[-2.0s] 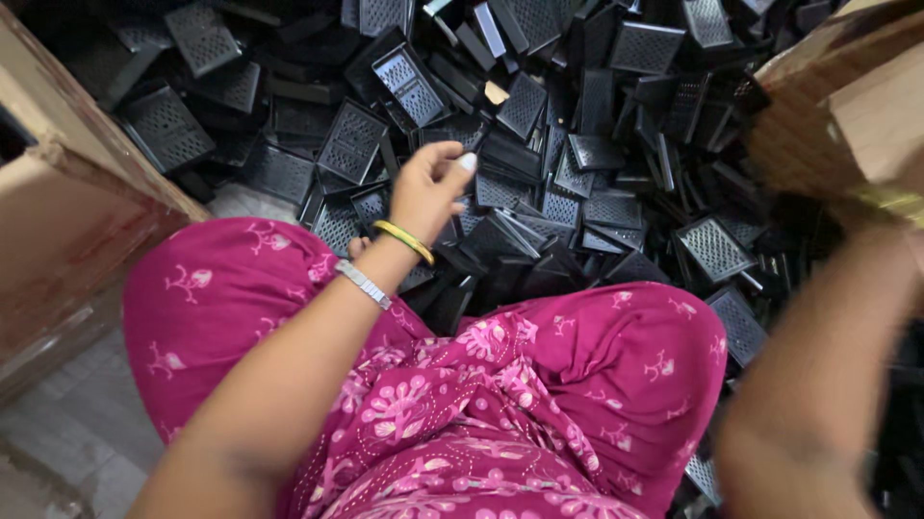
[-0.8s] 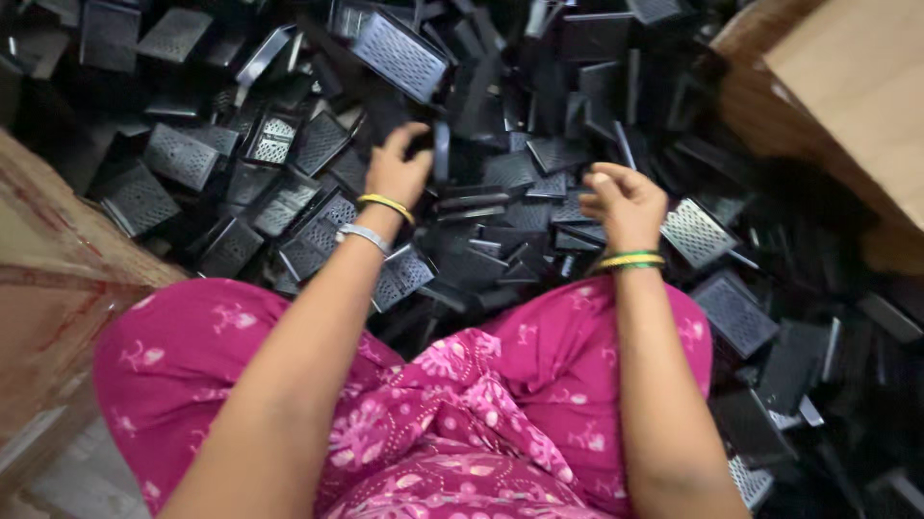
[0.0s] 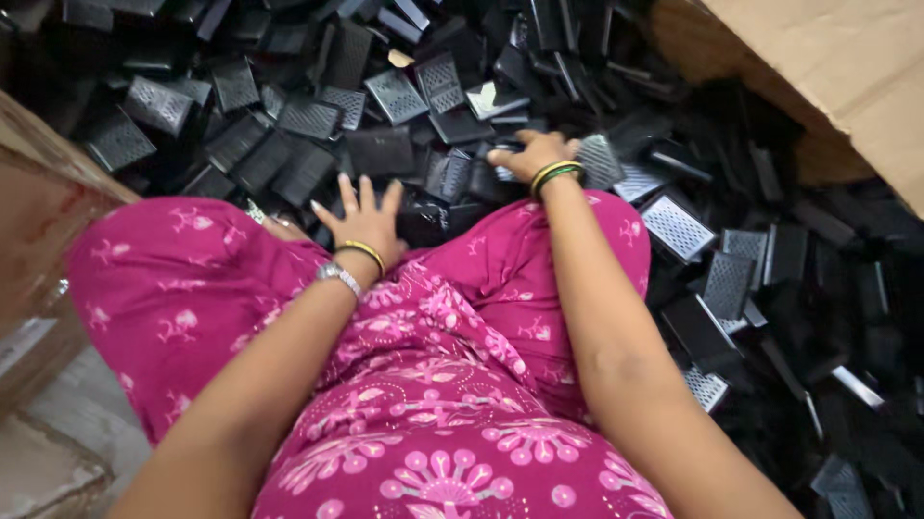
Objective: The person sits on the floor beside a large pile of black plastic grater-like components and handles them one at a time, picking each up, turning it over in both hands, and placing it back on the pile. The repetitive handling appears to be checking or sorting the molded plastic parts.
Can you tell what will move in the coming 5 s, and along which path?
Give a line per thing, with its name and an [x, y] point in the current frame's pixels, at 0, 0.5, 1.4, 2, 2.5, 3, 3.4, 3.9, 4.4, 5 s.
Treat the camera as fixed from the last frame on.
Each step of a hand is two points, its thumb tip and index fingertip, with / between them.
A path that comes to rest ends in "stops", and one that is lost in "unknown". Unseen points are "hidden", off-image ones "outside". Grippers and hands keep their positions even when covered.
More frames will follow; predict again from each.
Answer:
black perforated plastic part: hidden hidden hidden hidden hidden hidden [394, 248] [367, 227] [365, 186] [360, 200]
black perforated plastic part: hidden hidden hidden hidden hidden hidden hidden [447, 193] [387, 179] [403, 165]
left hand: [402, 248]/[394, 186] [361, 270]/[324, 261] [3, 261]/outside [146, 315]/[98, 293] [276, 346]/[254, 297] [315, 309]/[306, 264] [312, 277]/[302, 239] [341, 210]/[336, 189] [359, 192]/[350, 163] [334, 184]/[333, 169]
right hand: [490, 158]/[521, 133] [496, 161]/[501, 149] [463, 317]/[460, 309] [482, 354]/[479, 352] [501, 399]/[507, 372] [563, 361]/[564, 349] [476, 233]/[478, 224] [479, 185]/[474, 173] [419, 195]/[416, 191] [389, 206]/[409, 163]

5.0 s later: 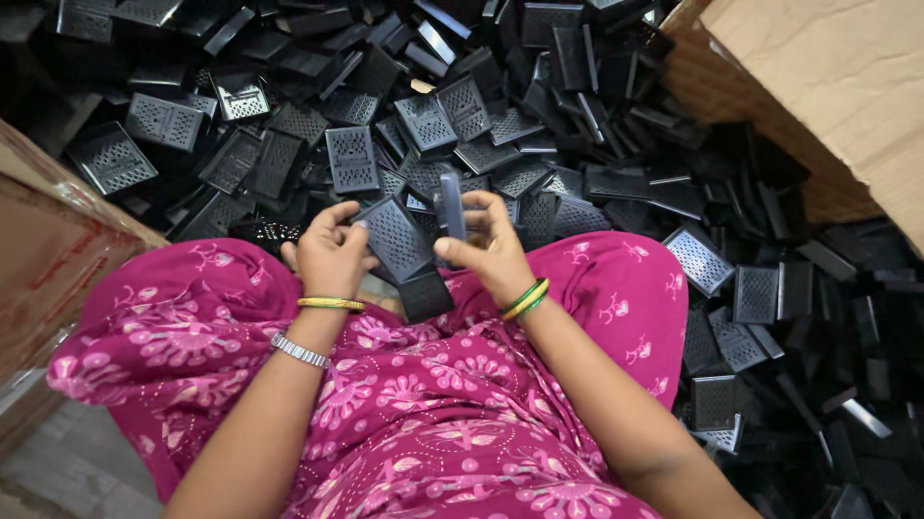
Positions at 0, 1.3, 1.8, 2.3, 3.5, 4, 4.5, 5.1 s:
black perforated plastic part: [393, 239] [423, 295] [394, 253] [411, 252] [474, 236] hidden hidden hidden
black perforated plastic part: [450, 209] [423, 247] [454, 222] [422, 250] [486, 219] hidden hidden hidden
black perforated plastic part: hidden hidden hidden hidden hidden [494, 219] [494, 219] [471, 236]
black perforated plastic part: hidden hidden hidden hidden hidden [446, 240] [446, 240] [434, 256]
left hand: [365, 223]/[363, 206] [406, 262]/[438, 289] [390, 253]/[387, 212] [413, 261]/[402, 217] [452, 278]/[448, 236] outside outside [408, 261]/[413, 255]
right hand: [437, 251]/[454, 206] [445, 286]/[425, 228] [453, 260]/[451, 216] [431, 287]/[420, 240] [520, 216]/[517, 193] [881, 60]/[901, 55] unknown

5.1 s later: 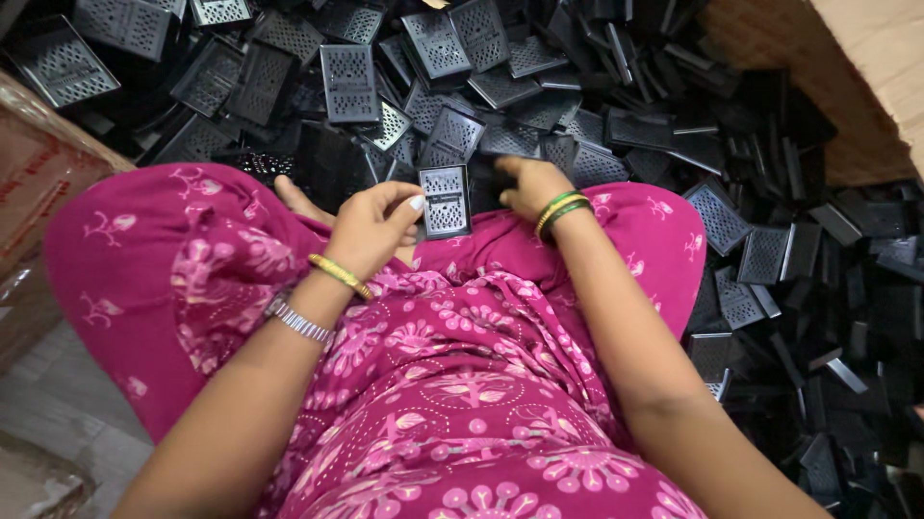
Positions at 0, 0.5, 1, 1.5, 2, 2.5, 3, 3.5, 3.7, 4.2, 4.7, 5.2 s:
black perforated plastic part: [488, 180] [420, 201] [384, 159] [397, 168] [425, 187] [395, 174] [388, 167] [415, 176] [414, 182] [413, 185] [444, 189] hidden
black perforated plastic part: [452, 138] [452, 138] [440, 129] [443, 158] [440, 189] [446, 183] [423, 188] [428, 171] [427, 174] [423, 181] [453, 185] hidden
left hand: [416, 205]/[420, 199] [420, 185]/[398, 144] [379, 155]/[352, 122] [389, 163]/[389, 134] [419, 189]/[408, 139] [396, 179]/[372, 135] [395, 174]/[364, 129] [424, 193]/[401, 138] [421, 190]/[399, 140] [423, 200]/[399, 147] [405, 179]/[410, 159] [389, 156]/[379, 138]
right hand: [512, 186]/[509, 168] [439, 192]/[439, 191] [470, 158]/[456, 152] [500, 159]/[479, 157] [441, 201]/[462, 199] [449, 204]/[440, 148] [426, 227]/[427, 157] [437, 207]/[428, 159] [438, 215]/[429, 162] [441, 223]/[426, 180] [456, 206]/[443, 176] unknown

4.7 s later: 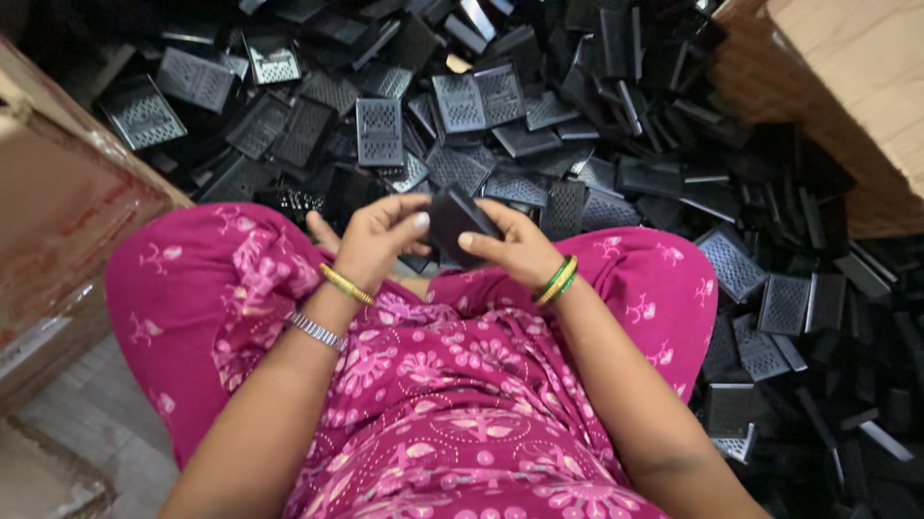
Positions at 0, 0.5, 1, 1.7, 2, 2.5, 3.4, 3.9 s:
black perforated plastic part: [459, 239] [459, 239] [459, 239] [441, 243] [434, 237] [432, 227] [429, 207] [429, 209]
black perforated plastic part: hidden [518, 191] [518, 191] [518, 191] [518, 191] [484, 201] [474, 197] [445, 211]
left hand: [420, 218]/[427, 200] [407, 196]/[400, 180] [404, 192]/[401, 182] [427, 202]/[440, 210] [422, 216]/[423, 198] [420, 213]/[423, 209] [412, 206]/[414, 172] [430, 214]/[420, 176]

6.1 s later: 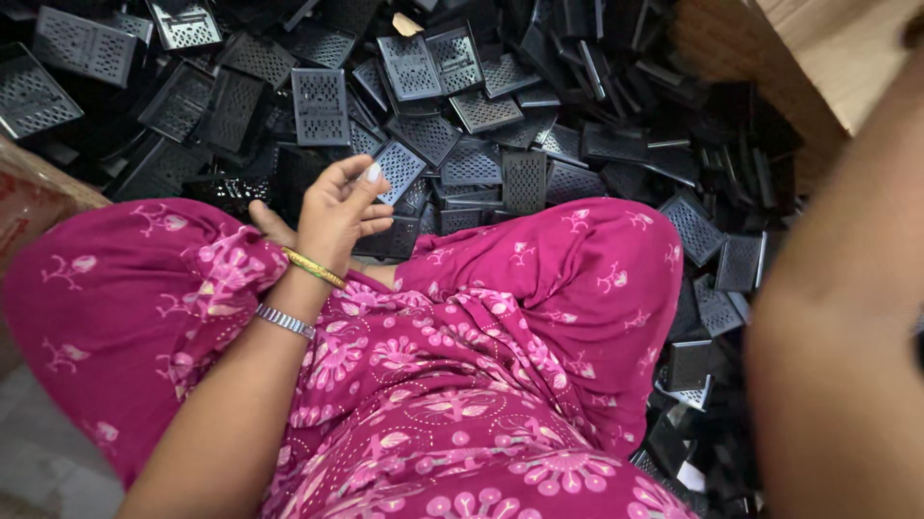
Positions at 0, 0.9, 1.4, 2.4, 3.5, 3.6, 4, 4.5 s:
black perforated plastic part: [471, 163] [389, 172] [361, 177] [402, 189] [422, 200] [425, 206] outside hidden
black perforated plastic part: [453, 59] [453, 59] [495, 80] [417, 181] [432, 194] [435, 201] outside hidden
left hand: [373, 173]/[371, 162] [400, 177]/[403, 170] [313, 143]/[356, 134] [403, 189]/[388, 144] [380, 183]/[394, 168] [389, 187]/[402, 176] [362, 163]/[359, 147] [355, 158]/[356, 151]
right hand: outside [423, 153]/[424, 153] [475, 130]/[497, 116] [433, 200]/[423, 167] [455, 204]/[433, 184] [459, 205]/[441, 178] outside unknown

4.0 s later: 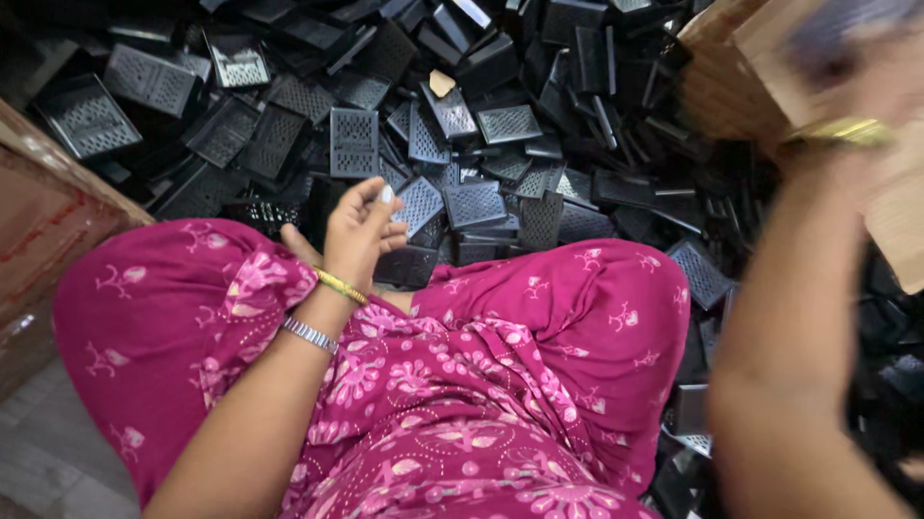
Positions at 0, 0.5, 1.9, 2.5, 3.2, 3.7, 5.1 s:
black perforated plastic part: [474, 205] [474, 205] [391, 193] [407, 216] [545, 190] hidden hidden
black perforated plastic part: hidden hidden [430, 191] [422, 210] [554, 176] hidden hidden
black perforated plastic part: [508, 124] [508, 124] [508, 124] [508, 124] [508, 124] [508, 124] [408, 131]
left hand: [387, 197]/[384, 182] [380, 192]/[381, 185] [400, 189]/[379, 156] [416, 200]/[426, 197] [443, 233]/[451, 232] [402, 201]/[419, 211] [400, 195]/[393, 184]

